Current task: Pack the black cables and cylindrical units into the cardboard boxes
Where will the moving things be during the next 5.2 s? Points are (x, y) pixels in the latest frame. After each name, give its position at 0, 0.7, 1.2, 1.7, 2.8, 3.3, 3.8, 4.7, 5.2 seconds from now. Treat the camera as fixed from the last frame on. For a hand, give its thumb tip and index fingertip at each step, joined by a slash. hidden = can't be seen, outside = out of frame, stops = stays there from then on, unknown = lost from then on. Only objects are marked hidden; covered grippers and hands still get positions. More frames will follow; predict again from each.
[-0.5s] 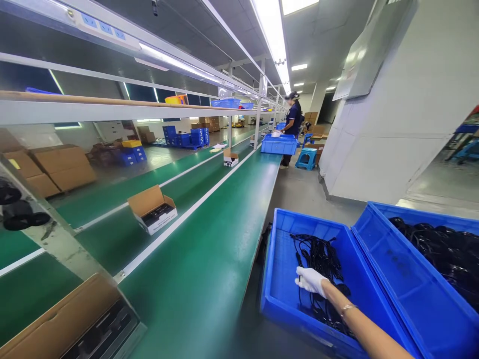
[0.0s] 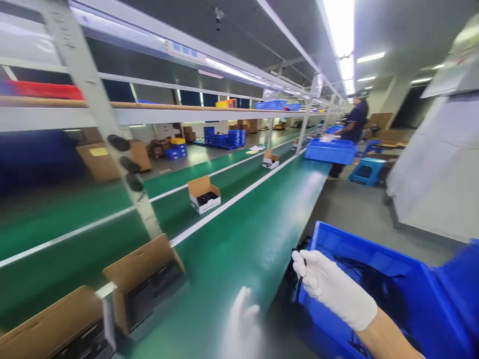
black cylindrical unit with cable: (301, 269) (113, 354) (119, 337) (147, 324) (161, 322) (155, 254) (154, 288) (148, 267) (162, 280)
right hand: (300, 252)/(297, 261) (157, 201)/(164, 199) (132, 214)/(141, 216) (136, 347)/(132, 343) (161, 334)/(131, 330) (151, 266)/(144, 254) (170, 266)/(168, 268) (142, 274)/(134, 262) (172, 275)/(173, 280)

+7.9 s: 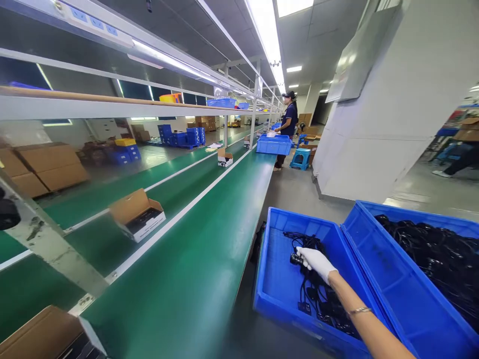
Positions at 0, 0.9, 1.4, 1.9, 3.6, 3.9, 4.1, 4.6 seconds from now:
black cylindrical unit with cable: (298, 260) (204, 322) outside outside outside outside outside outside
right hand: (297, 248)/(297, 261) (52, 253)/(73, 245) outside/(2, 246) outside (82, 335)/(74, 337) (77, 341)/(83, 337) outside outside

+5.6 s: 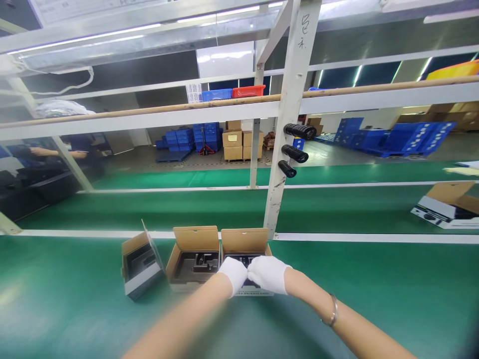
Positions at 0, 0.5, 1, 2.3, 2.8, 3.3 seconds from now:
open cardboard box with black tray: (247, 261) (257, 265) (320, 256) (383, 222) stops
open cardboard box with black tray: (194, 259) (194, 259) (202, 257) (281, 255) stops
open cardboard box with black tray: (141, 262) (143, 261) (155, 254) hidden (222, 254) (222, 254)
black cylindrical unit with cable: (247, 267) (389, 228) stops
left hand: (243, 287)/(240, 281) (148, 268)/(135, 255) (178, 259)/(176, 259) unknown
right hand: (251, 280)/(254, 280) (264, 297)/(259, 288) (321, 284)/(311, 276) unknown

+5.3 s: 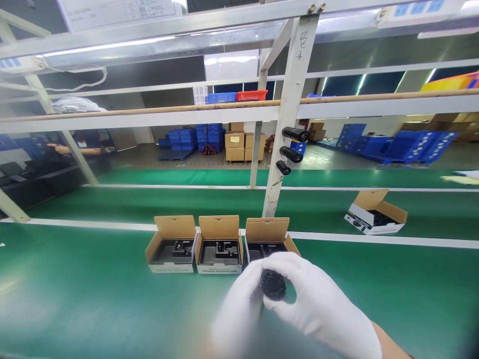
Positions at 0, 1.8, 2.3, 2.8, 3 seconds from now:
open cardboard box with black tray: (269, 242) (272, 260) stops
black cylindrical unit with cable: (273, 284) (265, 259) (281, 250) (282, 262) (277, 262)
left hand: (265, 269)/(277, 271) (240, 261)/(243, 254) (283, 260)/(271, 231) (276, 274)/(282, 267) (267, 278)/(264, 275)
right hand: (275, 292)/(256, 274) (275, 250)/(276, 248) (275, 252)/(276, 251) (286, 271)/(284, 270) (284, 280)/(283, 277)

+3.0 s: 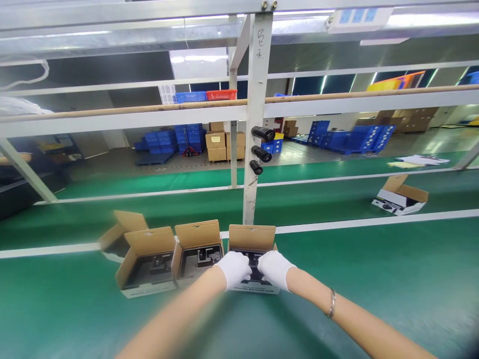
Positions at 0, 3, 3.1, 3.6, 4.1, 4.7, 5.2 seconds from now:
black cylindrical unit with cable: (254, 265) (339, 211) stops
black cylindrical unit with cable: hidden outside outside outside (308, 326) (216, 280) (230, 281)
right hand: (266, 277)/(266, 275) outside outside outside outside (256, 172)/(261, 168) (236, 295)/(236, 288)

